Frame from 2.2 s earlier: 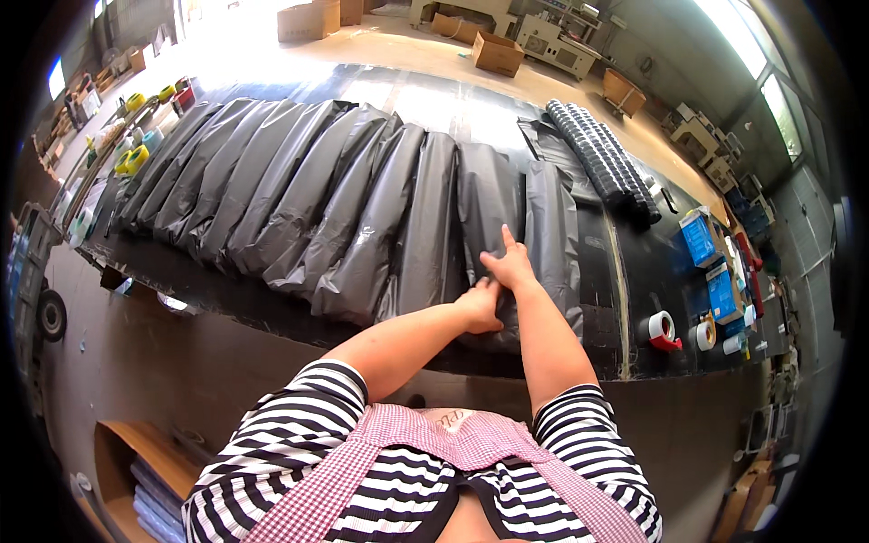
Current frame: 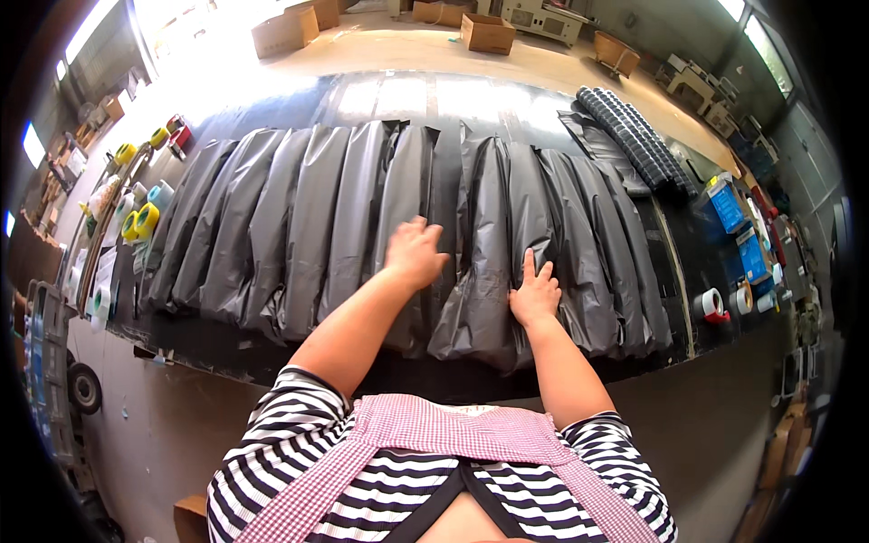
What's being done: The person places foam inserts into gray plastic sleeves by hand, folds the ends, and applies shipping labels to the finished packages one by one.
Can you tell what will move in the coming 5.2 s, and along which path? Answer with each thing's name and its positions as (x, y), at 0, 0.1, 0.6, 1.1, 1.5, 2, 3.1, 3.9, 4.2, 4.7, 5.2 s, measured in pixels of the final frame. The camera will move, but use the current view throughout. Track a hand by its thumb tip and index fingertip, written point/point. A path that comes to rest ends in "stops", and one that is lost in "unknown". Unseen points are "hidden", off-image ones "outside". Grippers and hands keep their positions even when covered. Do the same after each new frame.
roll of shipping labels on blue backing: (162, 194) (162, 194) (162, 194) (162, 194) (162, 194) (162, 194) (162, 194) (162, 194) (167, 198) (123, 270) (114, 280)
left hand: (451, 267)/(440, 230) (419, 274)/(403, 222) (389, 268)/(369, 217) (354, 260)/(331, 215) (354, 229)/(333, 199) (279, 241)/(258, 209) (199, 270)/(192, 233) (150, 211)/(155, 201) (167, 206)/(166, 201) (119, 279)/(126, 271) (113, 296)/(113, 283)
right hand: (514, 295)/(535, 251) (519, 289)/(533, 248) (423, 282)/(444, 236) (449, 291)/(460, 238) (446, 285)/(463, 238) (388, 282)/(394, 230) (235, 283)/(235, 241) (185, 298)/(177, 263) (181, 300)/(180, 266) (124, 288)/(113, 268) (111, 294)/(104, 284)

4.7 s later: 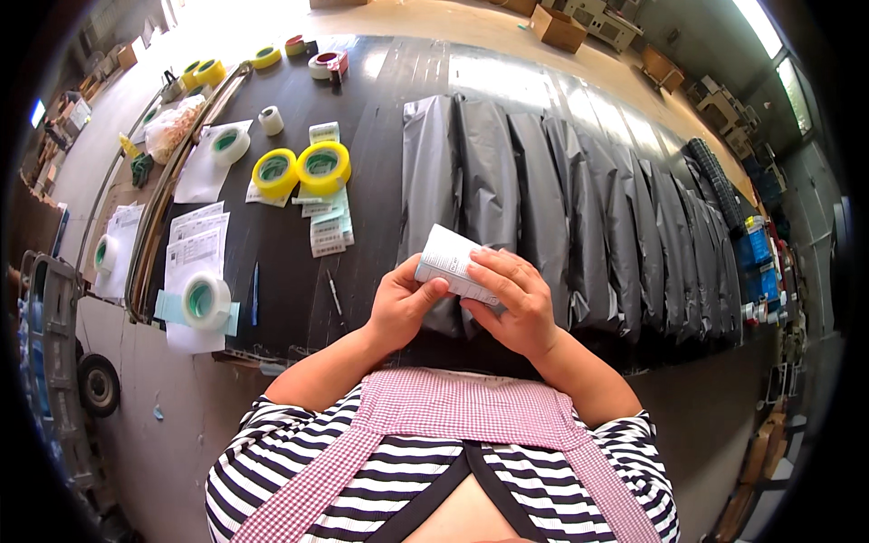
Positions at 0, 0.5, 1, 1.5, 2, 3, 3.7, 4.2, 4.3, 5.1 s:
roll of shipping labels on blue backing: (455, 266) (410, 285) (412, 287) (438, 286) (473, 322) (468, 305) (448, 273) (470, 276) (477, 281) (515, 314)
white shipping label: hidden hidden hidden (525, 131) (427, 189) (426, 204) stops
white shipping label: hidden hidden hidden hidden hidden hidden hidden (523, 176) (543, 139) (488, 203)
left hand: (443, 282)/(450, 267) (417, 316)/(417, 289) (420, 318)/(420, 293) (417, 315)/(421, 294) (454, 344)/(447, 330) (449, 325)/(445, 307) (440, 290)/(446, 277) (445, 302)/(444, 292) (455, 307)/(453, 297) (505, 331)/(499, 318)
right hand: (471, 301)/(471, 266) (434, 316)/(429, 299) (435, 320)/(427, 308) (534, 119)/(525, 131) (433, 211)/(429, 193) (439, 216)/(426, 188) (467, 291)/(467, 263) (557, 160)/(541, 172) (575, 143)/(556, 149) (497, 231)/(491, 216)

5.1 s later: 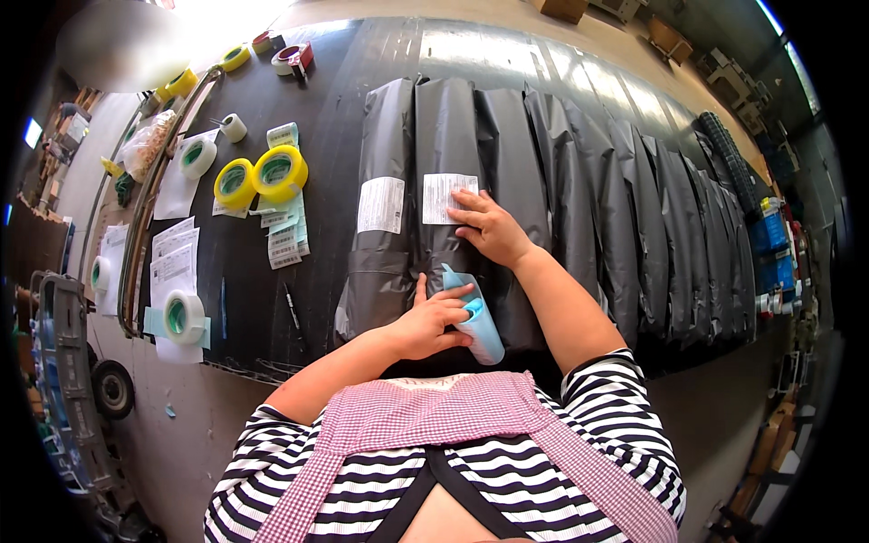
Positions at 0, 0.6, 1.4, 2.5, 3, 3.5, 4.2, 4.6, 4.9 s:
roll of shipping labels on blue backing: (478, 327) (473, 322) (462, 309) (545, 318) (551, 327) (548, 327) (571, 289) (563, 293) (573, 302)
white shipping label: hidden hidden hidden (579, 118) (516, 206) (511, 200) (518, 209) stops
left hand: (466, 345)/(462, 329) (465, 338)/(458, 324) (454, 324)/(462, 310) (531, 350)/(527, 336) (534, 355)/(531, 341) (532, 357)/(531, 342) (553, 311)/(556, 300) (557, 312)/(557, 307) (555, 320)/(551, 313)
right hand: (458, 231)/(450, 214) (441, 244)/(429, 212) (479, 340)/(491, 308) (600, 151)/(590, 139) (521, 235)/(514, 218) (499, 250)/(486, 216) (582, 318)/(594, 284) (591, 312)/(591, 293) (682, 205)/(666, 208)

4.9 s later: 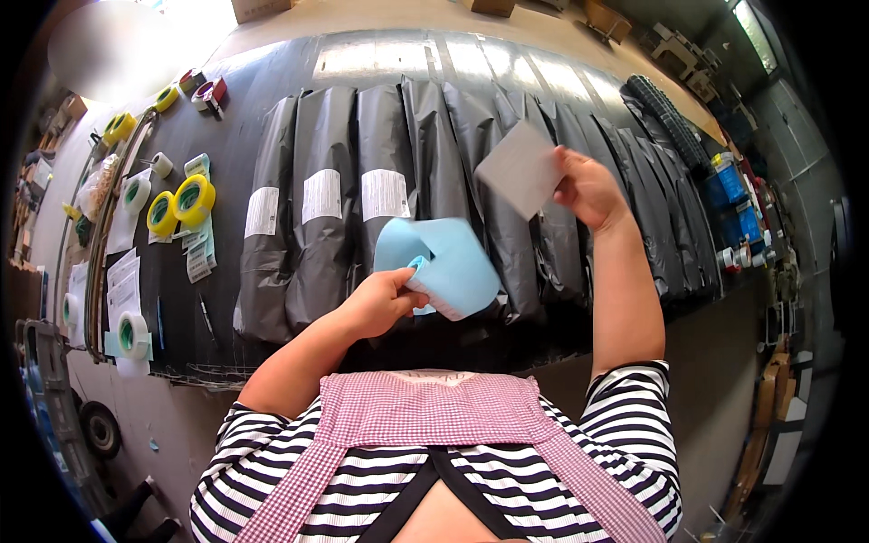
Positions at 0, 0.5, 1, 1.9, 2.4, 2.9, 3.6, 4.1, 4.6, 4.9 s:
roll of shipping labels on blue backing: (445, 278) (484, 277) (485, 276) (475, 269) (507, 237) (506, 237) (519, 209) (454, 175) (409, 207) (416, 214)
white shipping label: (521, 168) (440, 175) (439, 190) (448, 189) (447, 179) stops
white shipping label: hidden hidden hidden hidden hidden hidden (529, 151) (580, 145) (508, 184) (502, 194)
left hand: (424, 298)/(424, 293) (473, 293)/(474, 283) (475, 293)/(469, 283) (466, 292)/(460, 281) (497, 255)/(500, 242) (501, 248)/(498, 239) (504, 207)/(502, 204) (428, 185)/(441, 164) (377, 226)/(394, 199) (381, 233)/(396, 207)
right hand: (557, 153)/(541, 161) (453, 197)/(447, 178) (454, 221)/(444, 204) (469, 197)/(456, 169) (513, 262)/(522, 224) (529, 252)/(526, 226) (545, 160)/(509, 162) (593, 157)/(574, 150) (508, 212)/(505, 191) (517, 230)/(506, 215)

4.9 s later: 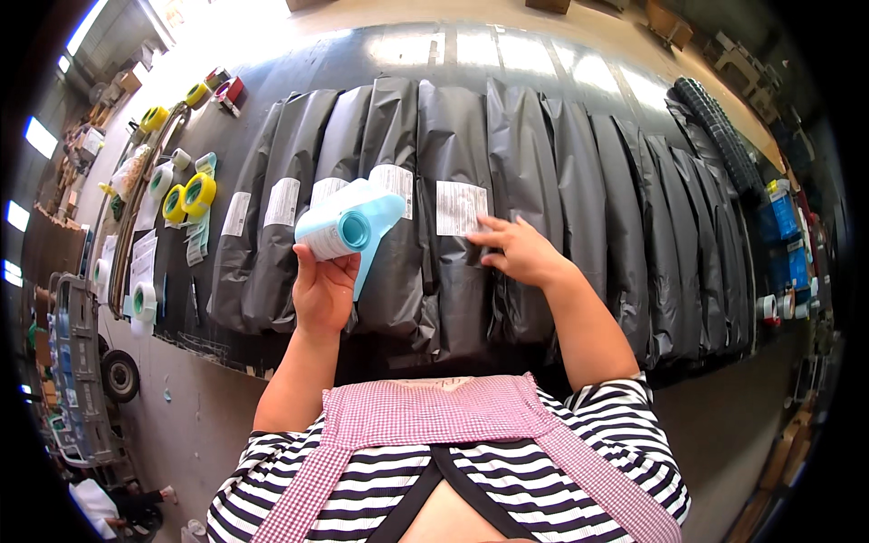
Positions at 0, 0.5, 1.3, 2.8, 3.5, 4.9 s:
roll of shipping labels on blue backing: (337, 229) (364, 228) (442, 300) (545, 315) (543, 313) (583, 300)
left hand: (291, 248)/(321, 221) (321, 249)/(347, 224) (438, 327)/(446, 299) (536, 343)/(547, 323) (535, 344)/(544, 322) (555, 319)/(560, 312)
right hand: (482, 252)/(473, 233) (444, 284)/(432, 256) (455, 330)/(465, 294) (539, 224)/(534, 203) (516, 232)/(504, 209) (651, 227)/(641, 233)

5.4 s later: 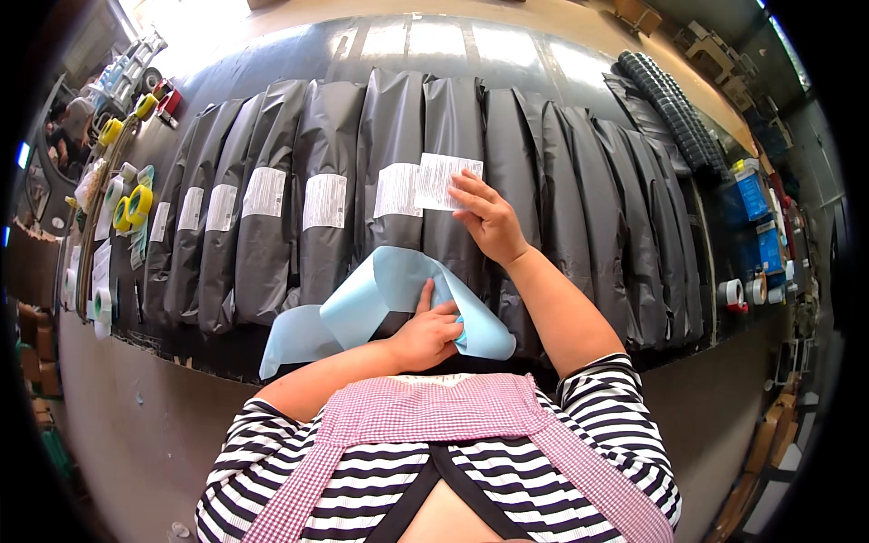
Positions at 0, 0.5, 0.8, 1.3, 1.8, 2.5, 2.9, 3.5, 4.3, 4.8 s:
roll of shipping labels on blue backing: (482, 333) (485, 330) (487, 326) (485, 330) (475, 293) (489, 281) (515, 309) (537, 342) (531, 325) (524, 300)
white shipping label: (448, 182) (454, 202) stops
white shipping label: hidden hidden hidden hidden hidden hidden (654, 135) (529, 204) (525, 217) (525, 217)
left hand: (456, 346)/(458, 338) (454, 343)/(454, 339) (463, 343)/(461, 336) (459, 348)/(469, 333) (457, 290)/(471, 280) (482, 302)/(488, 284) (498, 325)/(501, 311) (518, 364)/(534, 349) (512, 343)/(517, 333) (500, 296)/(512, 288)
right hand: (459, 211)/(452, 190) (465, 231)/(456, 215) (446, 211)/(439, 190) (468, 273)/(449, 252) (486, 320)/(482, 306) (518, 295)/(517, 274) (643, 146)/(629, 145) (521, 231)/(516, 214) (558, 225)/(545, 207) (538, 325)/(543, 304)

